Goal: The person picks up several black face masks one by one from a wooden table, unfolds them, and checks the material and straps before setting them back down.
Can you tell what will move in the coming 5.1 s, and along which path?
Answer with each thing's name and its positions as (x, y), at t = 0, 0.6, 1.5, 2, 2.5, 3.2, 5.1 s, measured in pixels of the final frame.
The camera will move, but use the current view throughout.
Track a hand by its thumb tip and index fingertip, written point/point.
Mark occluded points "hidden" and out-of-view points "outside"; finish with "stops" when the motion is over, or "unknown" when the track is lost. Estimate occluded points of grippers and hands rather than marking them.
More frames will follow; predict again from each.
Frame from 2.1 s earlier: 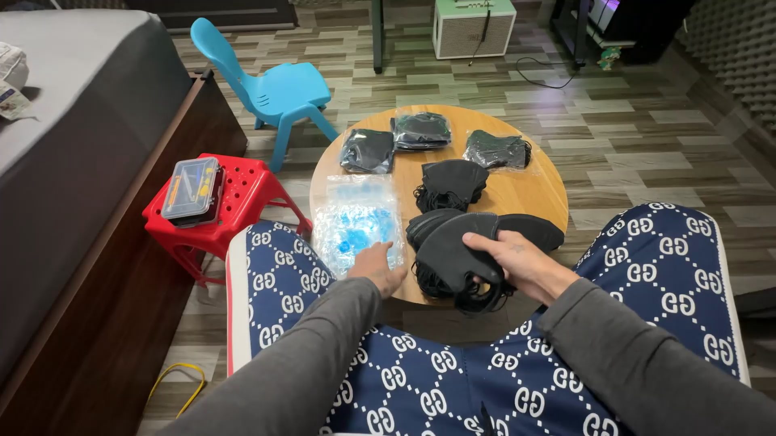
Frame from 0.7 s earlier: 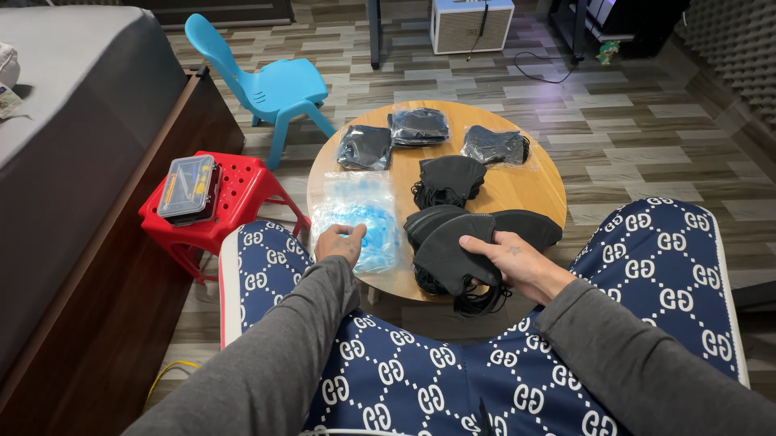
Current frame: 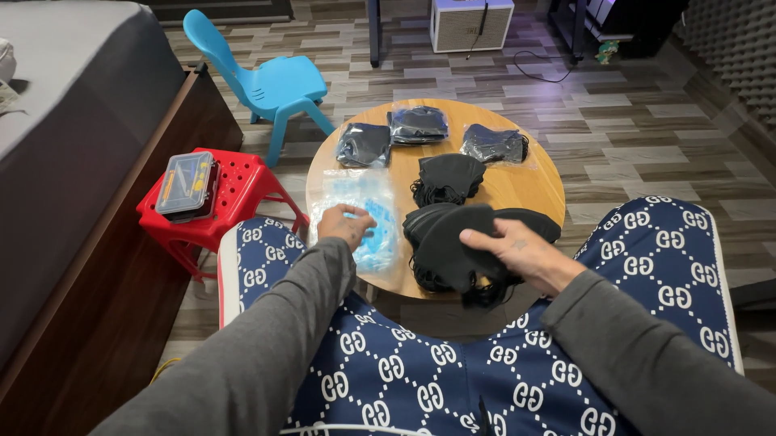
stack of black face masks: (461, 247) (487, 165) (462, 213) (449, 238) (449, 227) (425, 212) hidden
clear plastic bag: (356, 218) (420, 208) (440, 233) (449, 243) (446, 229) (422, 210) hidden
left hand: (370, 219)/(365, 217) (399, 192)/(386, 189) (447, 214)/(434, 201) (462, 214)/(456, 198) (426, 225)/(417, 217) (408, 202)/(394, 205) (445, 239)/(429, 239)
right hand: (459, 237)/(465, 236) (495, 153)/(498, 155) (470, 212)/(469, 200) (467, 234)/(461, 231) (468, 226)/(472, 227) (480, 219)/(475, 227) unknown

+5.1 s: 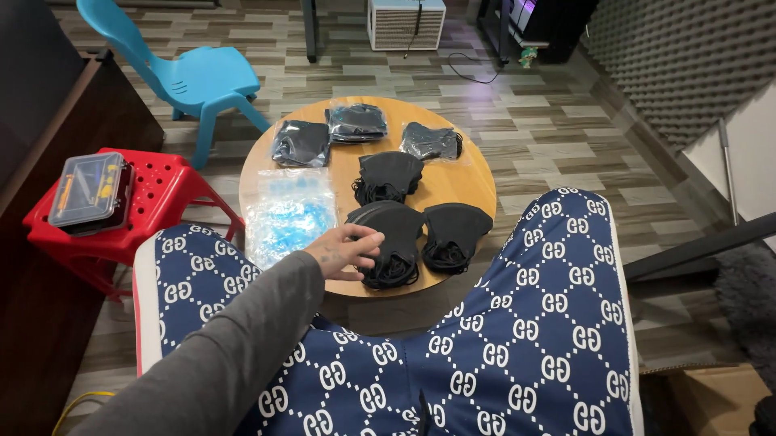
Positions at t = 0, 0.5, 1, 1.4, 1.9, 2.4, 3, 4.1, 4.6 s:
left hand: (383, 235)/(370, 236) (373, 244)/(362, 248) (366, 245)/(357, 248) (360, 251)/(349, 251) (355, 257)/(343, 256) (310, 210)/(317, 252) (317, 220)/(313, 266) (319, 226)/(313, 269) (342, 231)/(334, 249)

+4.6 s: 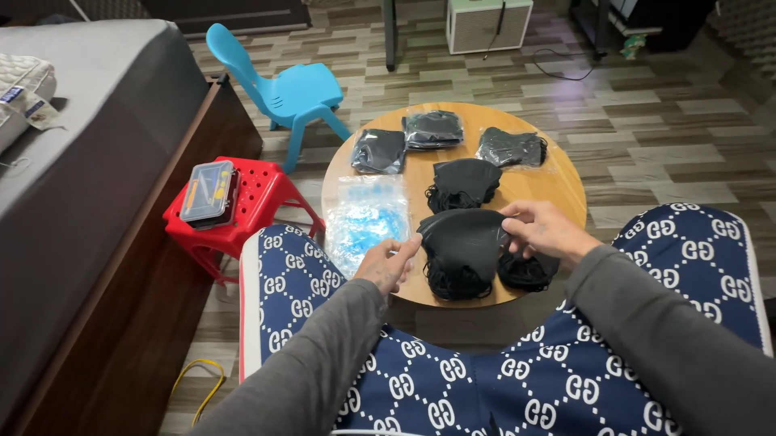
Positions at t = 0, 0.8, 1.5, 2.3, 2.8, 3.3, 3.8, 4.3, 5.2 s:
black face mask: (466, 243) (406, 260) (404, 260) (397, 248) hidden hidden hidden hidden hidden
black face mask: hidden (460, 245) (458, 242) (478, 255) (427, 255) (430, 257) (441, 254) (432, 263) (408, 264)
left hand: (420, 240)/(410, 257) (406, 243)/(396, 254) (405, 245)/(394, 256) (387, 234)/(378, 248) (414, 235)/(407, 248) (415, 221)/(404, 244) (397, 214)/(412, 214) (422, 230)/(421, 244) (394, 241)/(390, 255)
right hand: (506, 224)/(502, 216) (495, 237)/(501, 232) (494, 234)/(499, 229) (508, 235)/(511, 241) (461, 247)/(465, 238) (459, 240)/(459, 258) (464, 231)/(454, 243) (446, 232)/(440, 246) (489, 241)/(491, 240)

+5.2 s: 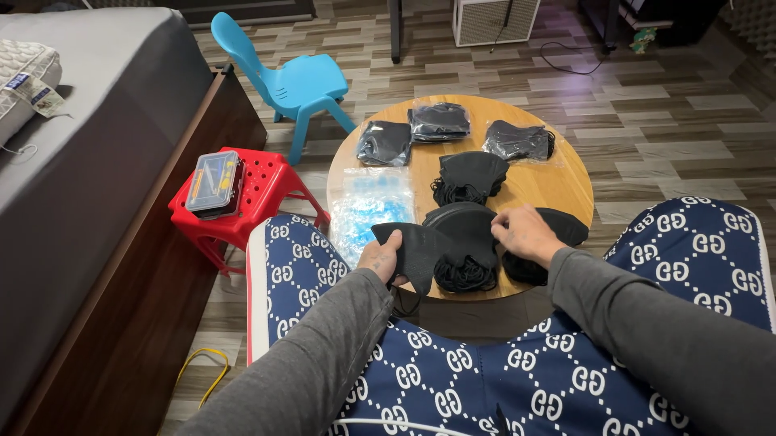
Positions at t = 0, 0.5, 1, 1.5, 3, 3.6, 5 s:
black face mask: (463, 234) (479, 236) (431, 241) (432, 242) (435, 244) (410, 243) (408, 237)
left hand: (399, 227)/(394, 242) (392, 220)/(385, 235) (416, 217)/(407, 232) (390, 183)/(403, 219) (422, 225)/(416, 239) (401, 225)/(391, 238) (400, 221)/(391, 235)
right hand: (494, 230)/(495, 228) (517, 216)/(515, 211) (470, 230)/(471, 228) (472, 235)/(469, 241) (457, 220)/(454, 237) (473, 264)/(475, 244) (502, 225)/(494, 225)

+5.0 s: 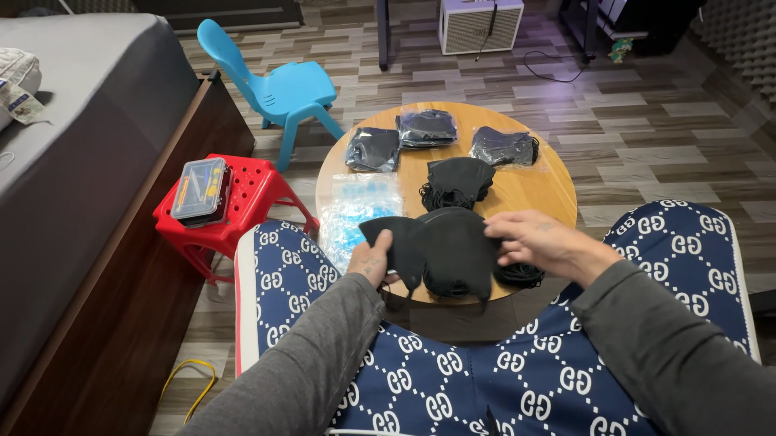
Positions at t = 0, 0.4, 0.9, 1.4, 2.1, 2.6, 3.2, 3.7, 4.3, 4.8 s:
black face mask: (456, 251) (427, 251) (431, 250) (436, 245) (429, 250) (406, 254) (406, 254) (403, 253) (404, 252) (398, 246)
black face mask: hidden hidden hidden hidden hidden (454, 240) (454, 240) (452, 252) (461, 249) (478, 247)
left hand: (389, 227)/(381, 242) (409, 238)/(403, 245) (399, 201)/(399, 233) (390, 206)/(407, 205) (419, 230)/(410, 243) (395, 233)/(387, 246) (397, 232)/(386, 244) (397, 232)/(385, 244) (395, 231)/(385, 244) (384, 227)/(379, 240)
right hand: (489, 230)/(481, 230) (458, 240)/(465, 245) (457, 239)/(465, 241) (457, 225)/(449, 239) (445, 228)/(444, 243) (467, 256)/(470, 232) (471, 254)/(475, 240) (479, 244)/(482, 239) (493, 241)/(499, 227) (506, 229)/(506, 226)

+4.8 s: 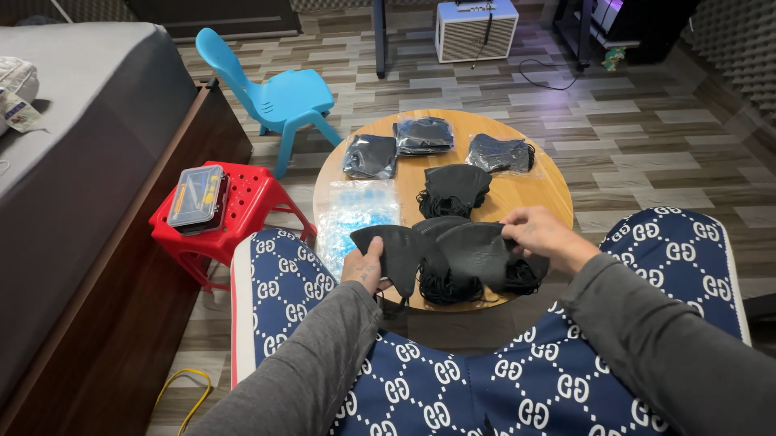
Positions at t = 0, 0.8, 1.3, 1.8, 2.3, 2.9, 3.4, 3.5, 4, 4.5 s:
black face mask: (475, 252) (423, 252) (425, 253) (431, 250) (429, 258) (399, 255) (401, 255) (402, 256) (403, 255) (388, 251)
black face mask: hidden hidden hidden hidden hidden (450, 245) (450, 245) (450, 245) (454, 260) (449, 267)
left hand: (381, 232)/(376, 246) (411, 235)/(401, 242) (402, 215)/(397, 237) (389, 210)/(403, 208) (419, 224)/(414, 243) (393, 237)/(383, 248) (394, 237)/(384, 249) (393, 239)/(384, 249) (391, 238)/(382, 249) (379, 234)/(373, 246)
right hand: (503, 234)/(502, 230) (450, 236)/(454, 237) (444, 229)/(451, 226) (449, 226)/(441, 237) (443, 228)/(438, 239) (461, 259)/(460, 241) (462, 272)/(466, 256) (466, 263)/(469, 250) (477, 245)/(481, 246) (481, 249)/(472, 251)

